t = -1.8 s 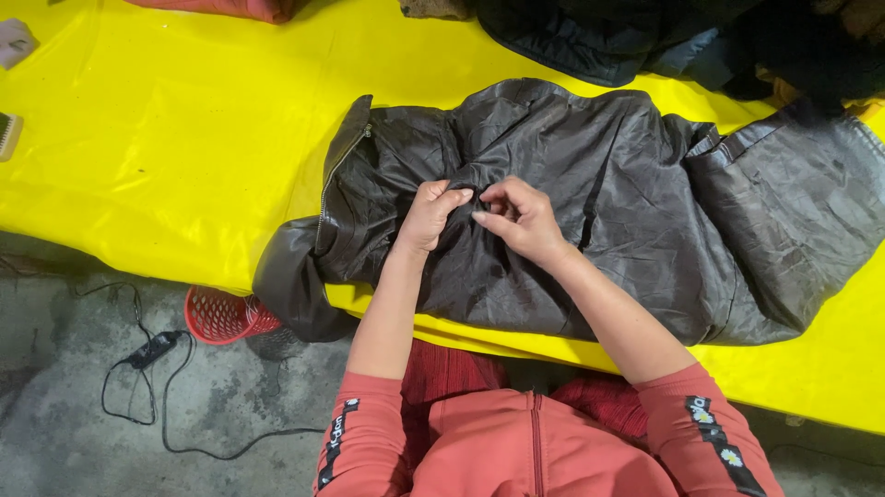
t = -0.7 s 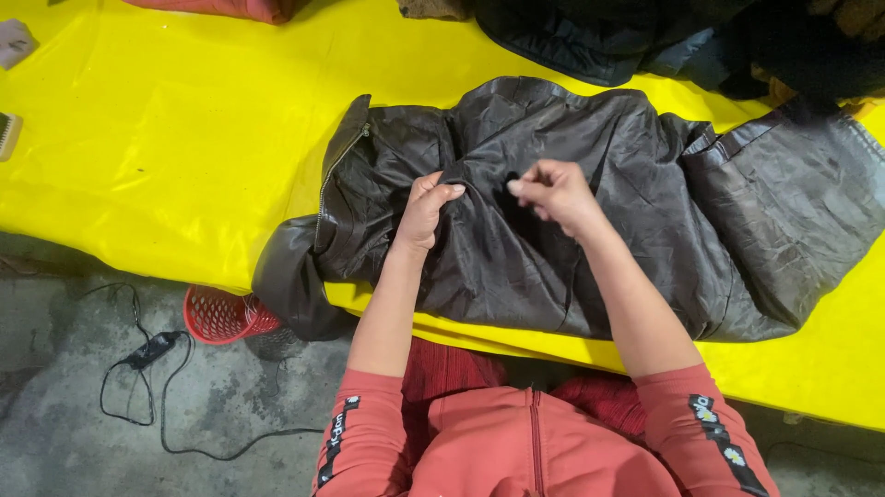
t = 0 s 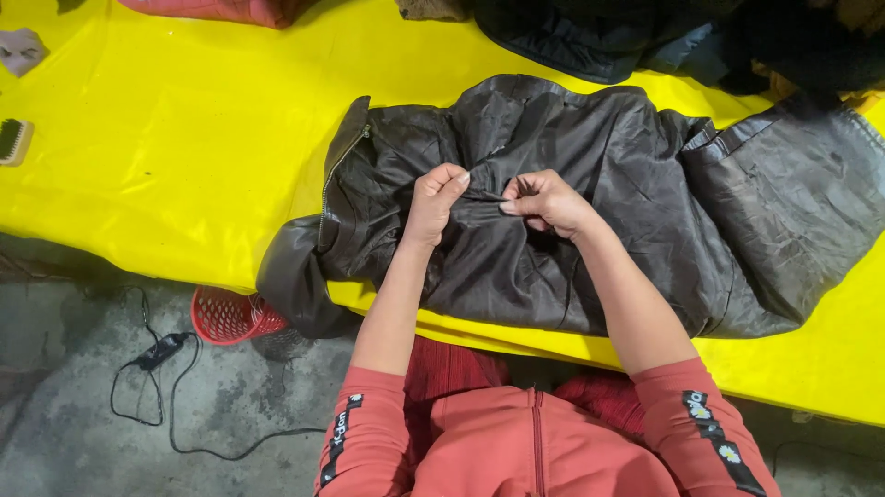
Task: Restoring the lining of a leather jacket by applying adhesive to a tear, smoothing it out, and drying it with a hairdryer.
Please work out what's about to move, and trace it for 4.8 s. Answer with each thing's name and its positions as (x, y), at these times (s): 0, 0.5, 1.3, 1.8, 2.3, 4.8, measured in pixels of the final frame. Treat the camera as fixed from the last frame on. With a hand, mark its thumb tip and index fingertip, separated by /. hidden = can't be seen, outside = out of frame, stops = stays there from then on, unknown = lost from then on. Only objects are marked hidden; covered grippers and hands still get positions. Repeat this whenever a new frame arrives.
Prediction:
pink thread snips: hidden (564, 212) (581, 207) (591, 204) (613, 214) outside
left hand: (468, 177)/(470, 183) (453, 178)/(447, 165) (499, 195)/(476, 146) (512, 234)/(507, 173) (559, 270)/(557, 199) (536, 337)/(543, 276)
right hand: (501, 208)/(509, 203) (537, 160)/(532, 151) (510, 228)/(535, 163) (556, 215)/(574, 160) (583, 182)/(585, 157) unknown

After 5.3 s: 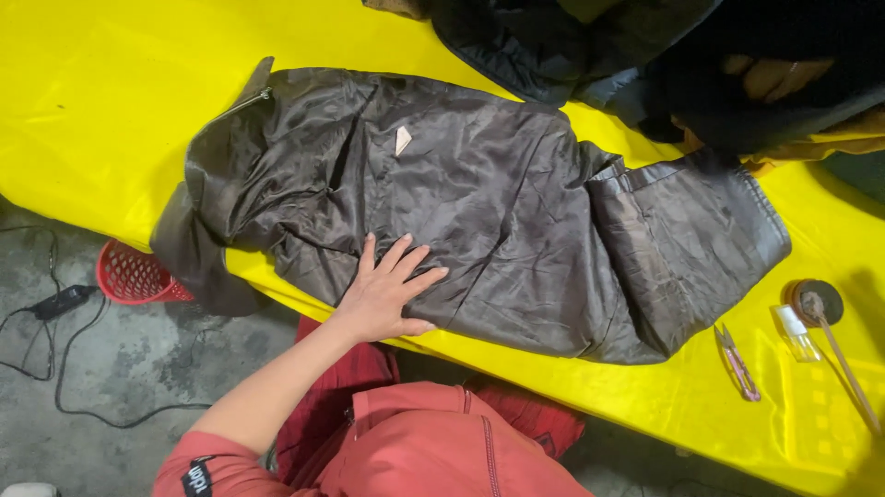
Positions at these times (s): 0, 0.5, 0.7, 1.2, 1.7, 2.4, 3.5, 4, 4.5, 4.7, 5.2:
black and gold hairdryer: (846, 238) (771, 198) (731, 180) (643, 146) (618, 148) (652, 154) (711, 163) (697, 214) (620, 146) (597, 129) (698, 174)
left hand: (430, 327)/(441, 272) (428, 329)/(440, 272) (435, 332)/(443, 267) (442, 250)/(432, 191) (430, 241)/(409, 178) (465, 261)/(457, 226) (474, 239)/(473, 181) (453, 263)/(454, 217) (420, 280)/(427, 232) (424, 279)/(428, 227) (511, 285)/(518, 224)

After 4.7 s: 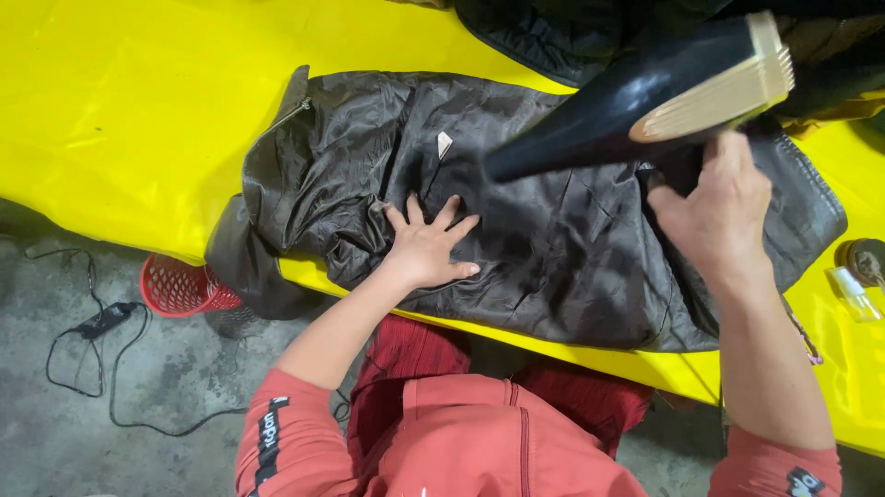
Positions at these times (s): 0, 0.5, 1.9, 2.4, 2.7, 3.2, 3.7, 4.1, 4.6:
dark brown leather jacket: (523, 218) (523, 218) (523, 218) (523, 218) (523, 218) (531, 218) (520, 199) (548, 112) (540, 169)
black and gold hairdryer: (664, 99) (763, 137) hidden hidden hidden hidden hidden hidden hidden
left hand: (479, 266)/(476, 215) (567, 265)/(566, 204) (518, 351)/(538, 301) (517, 352)/(537, 301) (505, 339)/(514, 277) (363, 152)/(334, 137) (280, 101)/(276, 99) outside (419, 87)/(401, 47)
right hand: (664, 183)/(709, 142) (746, 215)/(808, 193) unknown

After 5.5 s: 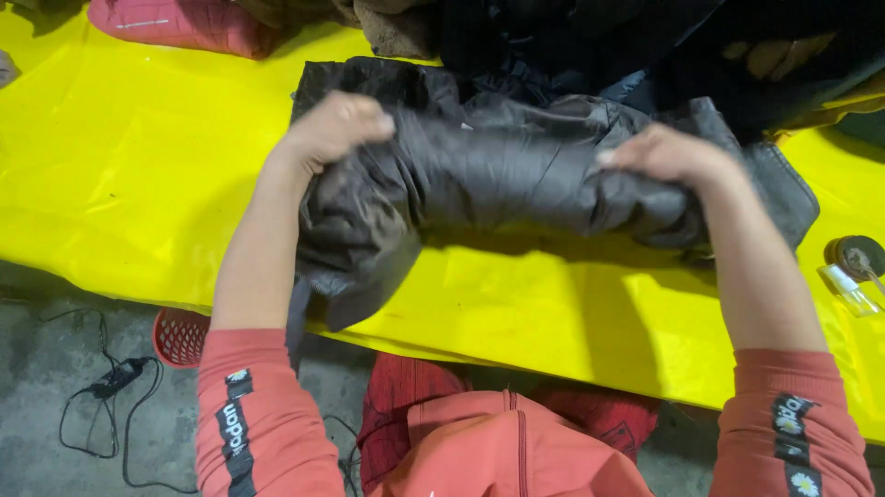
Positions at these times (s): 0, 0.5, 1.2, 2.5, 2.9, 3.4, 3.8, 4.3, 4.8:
dark brown leather jacket: (526, 179) (537, 192) (531, 231) (524, 236) stops
wooden-handled applicator brush: (875, 279) (875, 279) (875, 279) (875, 279) (875, 279) (875, 279) (875, 279) outside (810, 293)
left hand: (388, 132)/(382, 137) (452, 170)/(444, 157) (488, 217)/(479, 166) (478, 327)/(483, 269) (481, 332)/(486, 271) (478, 246)/(462, 186) (480, 244)/(458, 183) stops
right hand: (604, 162)/(612, 174) (519, 310)/(512, 272) (548, 399)/(531, 386) (480, 199)/(485, 164) (535, 222)/(545, 175) (541, 225)/(556, 183) (864, 225)/(870, 202) (867, 290)/(854, 250) (832, 211)/(815, 192)

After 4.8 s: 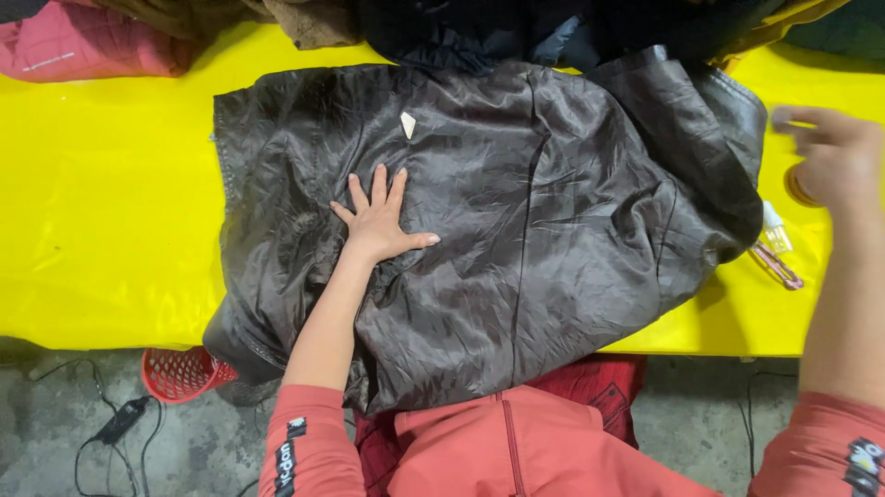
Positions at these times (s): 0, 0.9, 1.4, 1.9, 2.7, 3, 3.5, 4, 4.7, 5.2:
wooden-handled applicator brush: (772, 228) (580, 217) (556, 210) (555, 215) (592, 174) (557, 184) (554, 182) (536, 169) (486, 209) (509, 169)
left hand: (437, 238)/(402, 171) (535, 351)/(549, 269) (534, 351)/(549, 270) (534, 349)/(549, 269) (534, 350)/(551, 269) (535, 345)/(549, 268) (476, 315)/(471, 264) (476, 314)/(472, 264) (475, 314)/(470, 266) (447, 287)/(422, 239)
right hand: (791, 135)/(771, 118) (522, 226)/(508, 228) (506, 223)/(491, 224) (504, 224)/(492, 228) (533, 176)/(524, 176) (507, 188)/(497, 186) (501, 178)/(491, 174) (486, 164)/(479, 162) (443, 222)/(426, 224) (468, 152)/(458, 144)

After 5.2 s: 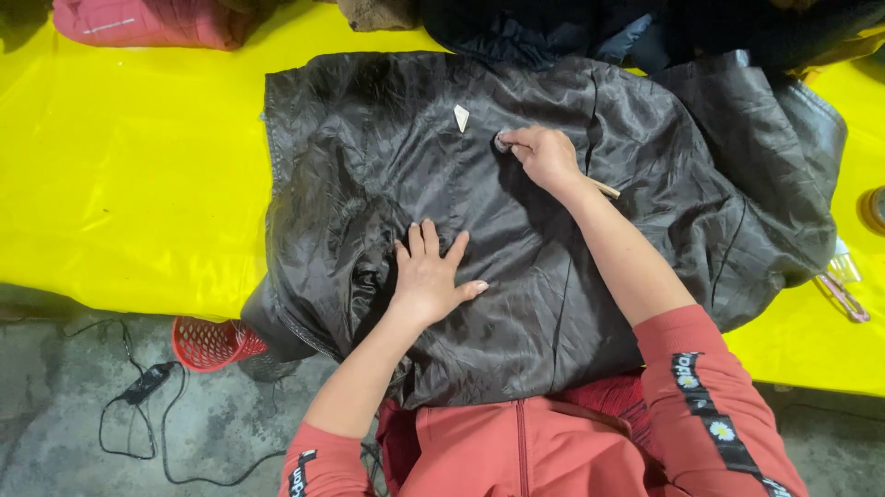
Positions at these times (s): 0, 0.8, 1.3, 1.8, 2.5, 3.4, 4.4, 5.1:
wooden-handled applicator brush: (560, 168) (519, 206) (530, 177) (534, 184) (541, 202) (608, 234) (607, 198) (596, 150)
left hand: (484, 284)/(461, 233) (487, 290)/(470, 237) (488, 286)/(472, 235) (488, 284)/(472, 234) (487, 285)/(481, 243) stops
right hand: (512, 148)/(503, 139) (461, 214)/(448, 214) (469, 174)/(462, 173) (478, 184)/(469, 183) (487, 208)/(472, 209) (548, 245)/(529, 245) (546, 200)/(535, 197) (535, 138)/(528, 135)

